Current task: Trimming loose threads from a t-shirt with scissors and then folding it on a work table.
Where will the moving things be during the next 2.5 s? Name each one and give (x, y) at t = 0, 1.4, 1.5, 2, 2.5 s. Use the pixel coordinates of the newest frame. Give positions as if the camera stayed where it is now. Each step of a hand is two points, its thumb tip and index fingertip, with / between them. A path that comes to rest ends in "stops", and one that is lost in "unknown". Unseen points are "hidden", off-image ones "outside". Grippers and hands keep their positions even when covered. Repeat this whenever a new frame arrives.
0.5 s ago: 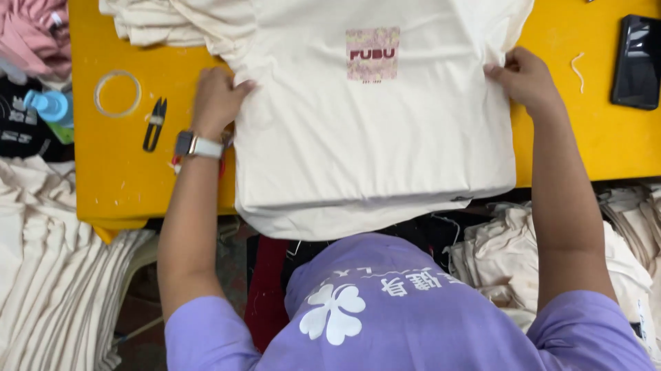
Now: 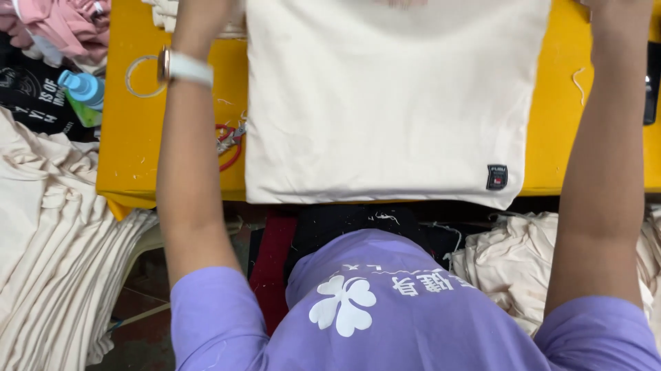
cream FUBU t-shirt: (393, 57) (387, 125) (386, 124) (388, 117) (388, 117)
red-handled scissors: (230, 141) (230, 141) (230, 141) (168, 141) (151, 139)
left hand: (241, 19)/outside (269, 173)/(267, 156) (297, 171)/(292, 142) (275, 151)/(252, 129) (280, 155)/(258, 125)
right hand: outside (409, 178)/(408, 161) (349, 172)/(346, 141) (345, 175)/(341, 140) (331, 159)/(328, 137)

